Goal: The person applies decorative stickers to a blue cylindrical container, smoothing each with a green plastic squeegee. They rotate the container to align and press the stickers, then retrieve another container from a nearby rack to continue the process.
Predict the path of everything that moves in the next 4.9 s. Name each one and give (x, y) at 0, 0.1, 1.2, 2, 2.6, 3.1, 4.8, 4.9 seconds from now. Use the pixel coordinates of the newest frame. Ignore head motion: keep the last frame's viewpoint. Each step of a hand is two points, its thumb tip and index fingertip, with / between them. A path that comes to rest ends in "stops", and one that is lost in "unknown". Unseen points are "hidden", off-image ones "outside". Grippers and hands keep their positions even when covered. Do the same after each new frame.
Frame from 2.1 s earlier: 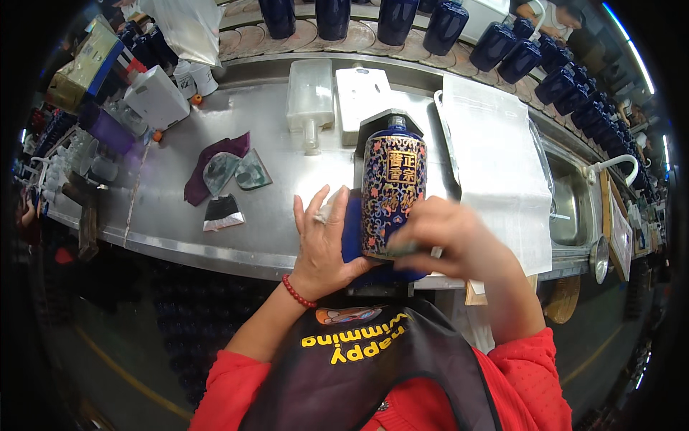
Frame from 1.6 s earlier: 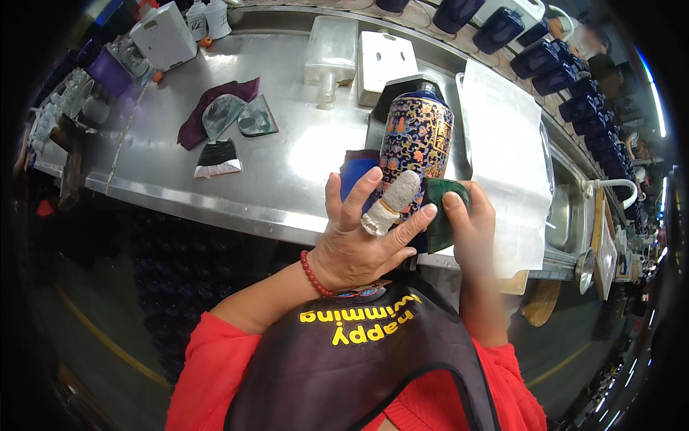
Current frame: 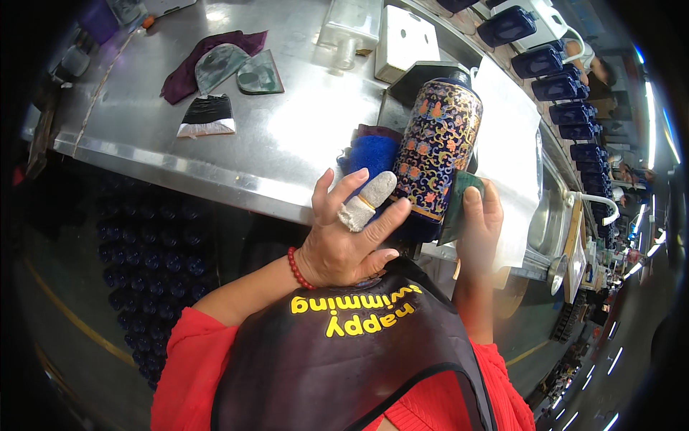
blue bottle with ornate floral decal: (436, 154) (436, 153) (440, 147) stops
green plastic squeegee: (461, 203) (461, 203) (456, 206) (453, 208) (449, 217) (451, 210) stops
left hand: (395, 252)/(403, 204) (398, 249)/(413, 209) (431, 247)/(426, 162) (458, 215)/(442, 118) (473, 188)/(454, 97) (468, 173)/(432, 88) (452, 236)/(452, 135) (444, 240)/(452, 144)
right hand: (468, 185)/(459, 183) (468, 185)/(459, 183) (465, 188)/(458, 186) (460, 194)/(454, 190) stops

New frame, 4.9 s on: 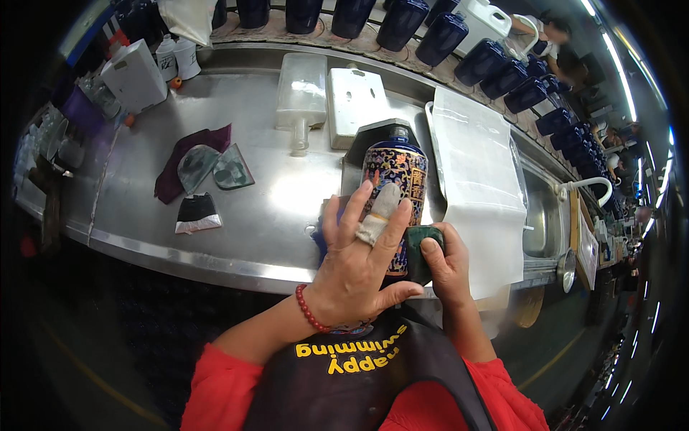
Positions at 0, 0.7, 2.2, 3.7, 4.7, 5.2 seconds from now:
green plastic squeegee: (423, 250) (397, 255) (389, 250) (439, 166) (442, 188) (418, 223)
left hand: (417, 286)/(399, 199) (379, 276)/(352, 201) (375, 271)/(354, 203) (380, 272)/(354, 179) (377, 271)/(379, 200) (370, 265)/(365, 210)
right hand: (426, 238)/(425, 234) (402, 222)/(416, 221) (394, 220)/(400, 217) (439, 150)/(436, 148) (432, 175)/(426, 169) (422, 209)/(416, 206)

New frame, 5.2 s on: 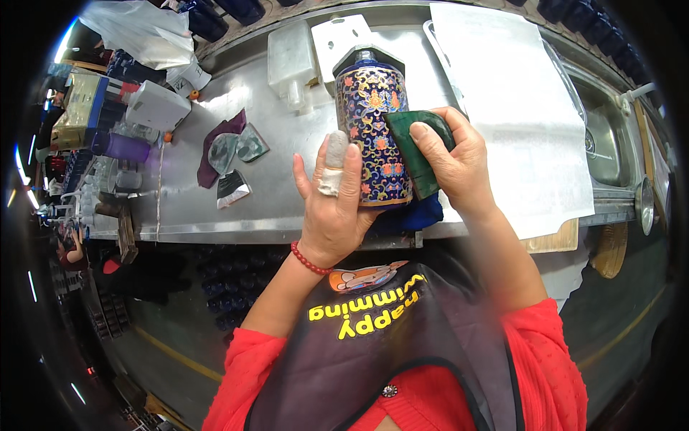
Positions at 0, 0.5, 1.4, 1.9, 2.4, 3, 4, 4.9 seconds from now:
green plastic squeegee: (419, 145) (403, 136) (367, 115) (381, 93) (400, 108) hidden hidden (394, 54)
left hand: (385, 202)/(349, 144) (385, 207)/(398, 168) (388, 207)/(341, 144) (391, 208)/(342, 146) (391, 211)/(333, 147) (368, 154)/(340, 81) (384, 150)/(356, 81) (393, 219)/(346, 141)

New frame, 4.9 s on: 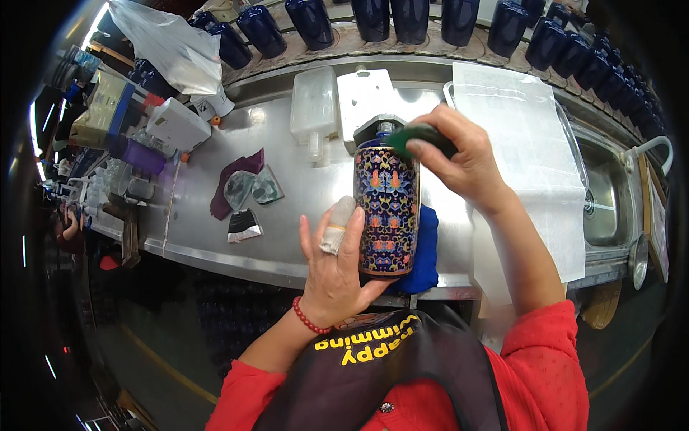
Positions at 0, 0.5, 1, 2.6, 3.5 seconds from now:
green plastic squeegee: (416, 140) (421, 171) (425, 193) (425, 222) (409, 252)
left hand: (393, 280)/(359, 210) (392, 288)/(358, 188) (395, 274)/(372, 176) (389, 299)/(371, 236) (390, 266)/(358, 207)
right hand: (401, 181)/(400, 160) (434, 204)/(419, 167) (420, 220)/(400, 180) (426, 244)/(394, 214) (412, 254)/(403, 244)

